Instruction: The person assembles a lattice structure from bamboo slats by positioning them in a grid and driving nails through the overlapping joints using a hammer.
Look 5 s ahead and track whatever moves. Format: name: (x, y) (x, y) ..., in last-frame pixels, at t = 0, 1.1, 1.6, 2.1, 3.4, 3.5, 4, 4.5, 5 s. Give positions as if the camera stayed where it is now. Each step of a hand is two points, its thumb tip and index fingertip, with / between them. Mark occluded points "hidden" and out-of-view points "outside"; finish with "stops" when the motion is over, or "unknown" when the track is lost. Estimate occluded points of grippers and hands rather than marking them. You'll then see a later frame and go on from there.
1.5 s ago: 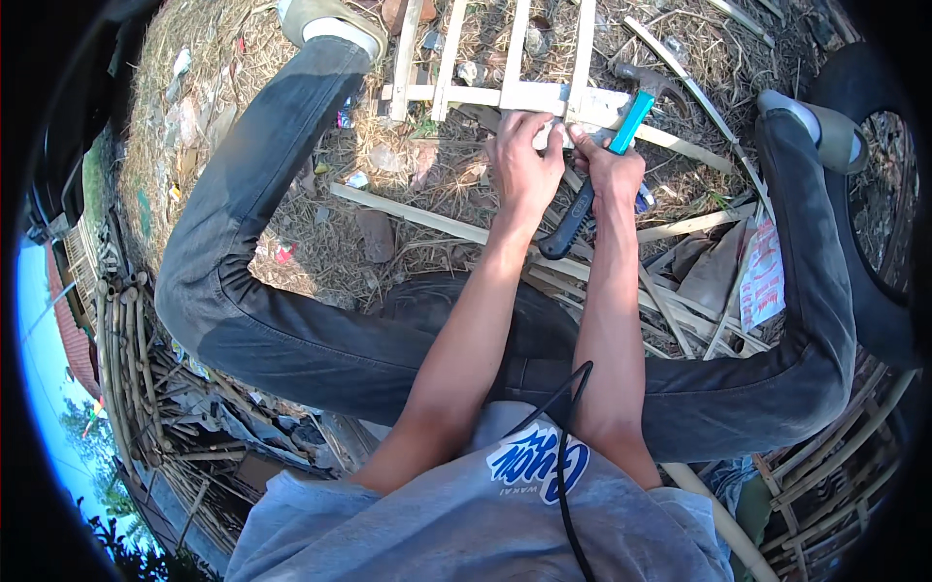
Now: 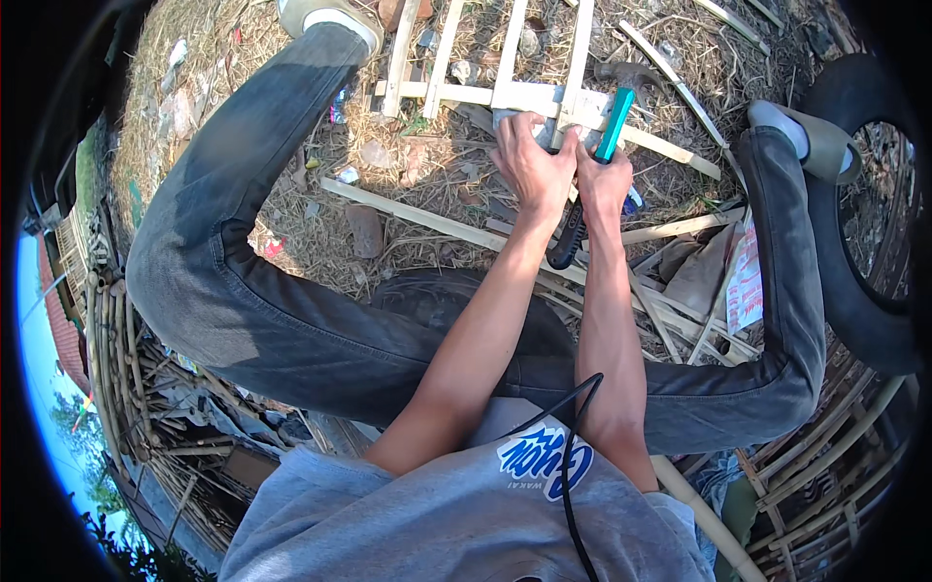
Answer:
claw hammer with teal and black handle: (601, 160) (671, 188) (653, 182) (671, 169) (655, 164) (649, 165) (661, 159) (643, 186) (710, 166)
bamboo lattice frame: (507, 51) (508, 56) (510, 62) (507, 66) (511, 67) (511, 68) (514, 69) (512, 72) (517, 84)
left hand: (575, 127)/(552, 124) (569, 131)/(562, 143) (574, 135)/(567, 146) (571, 134)/(563, 143) (580, 135)/(567, 143) (579, 136)/(568, 142) (586, 142)/(572, 148) stops
right hand: (577, 135)/(591, 153) (650, 184)/(657, 195) (652, 177)/(663, 185) (651, 177)/(658, 191) (647, 159)/(656, 189) (641, 161)/(653, 190) (656, 157)/(658, 194) (636, 185)/(647, 193) (668, 167)/(664, 181)

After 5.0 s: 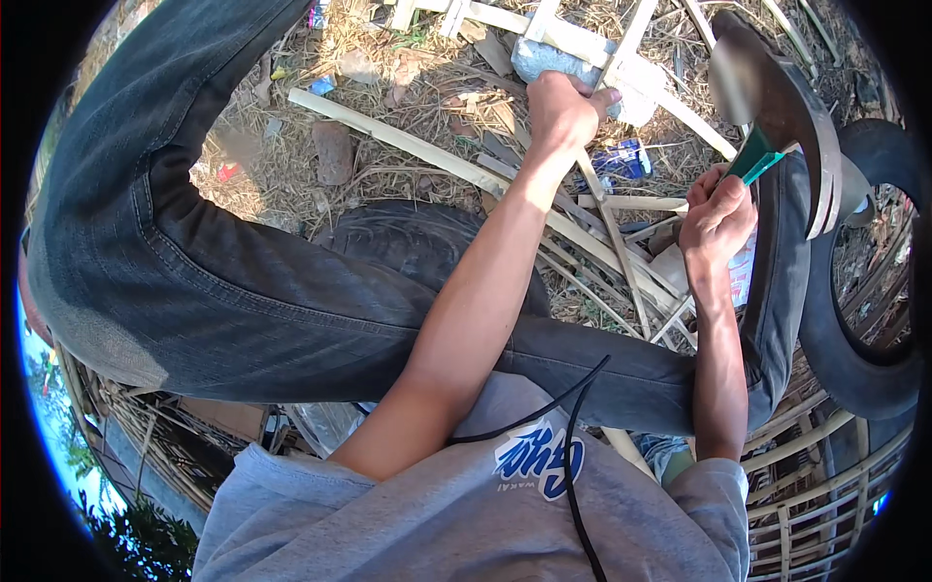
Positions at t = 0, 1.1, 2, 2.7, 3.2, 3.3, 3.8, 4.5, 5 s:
claw hammer with teal and black handle: (746, 172) (741, 141) (730, 138) (658, 139) (676, 120) (677, 122) (632, 103) (622, 91) (622, 91)
bamboo lattice frame: (545, 17) outside outside outside outside outside outside outside outside
left hand: (612, 97)/(589, 103) (605, 51)/(589, 41) (574, 40)/(575, 51) (577, 70)/(576, 70) (565, 48)/(560, 39) (544, 53)/(541, 47) (563, 74)/(513, 59) (557, 16)/outside (558, 16)/outside
right hand: (705, 158)/(689, 167) (742, 138)/(714, 175) (730, 133)/(708, 173) (655, 135)/(642, 158) (675, 109)/(654, 133) (674, 112)/(654, 138) (618, 110)/(633, 121) outside (711, 66)/(701, 80)

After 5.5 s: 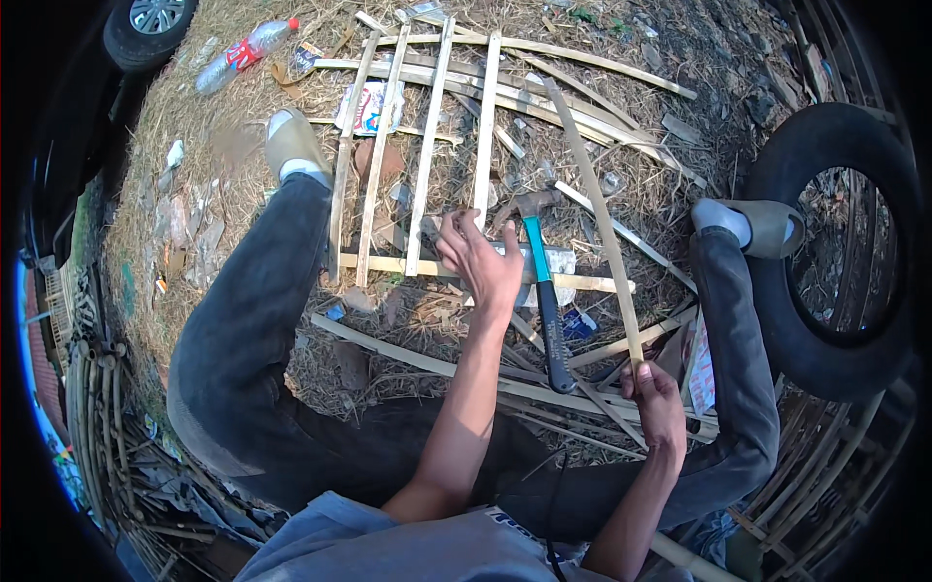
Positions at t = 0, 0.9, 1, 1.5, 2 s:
bamboo lattice frame: (431, 145) (440, 163) (435, 160) (441, 173) (444, 167)
single darker bamboo slat: (604, 221) (633, 165) (632, 137) (548, 188) (535, 159)
left hand: (503, 233)/(468, 216) (496, 238)/(487, 242) (494, 240)/(485, 244) (507, 241)/(488, 234) (523, 236)/(516, 257)
right hand: (639, 355)/(620, 368) (646, 259)/(619, 295) (648, 230)/(620, 265) (548, 330)/(566, 309) (532, 304)/(557, 303)

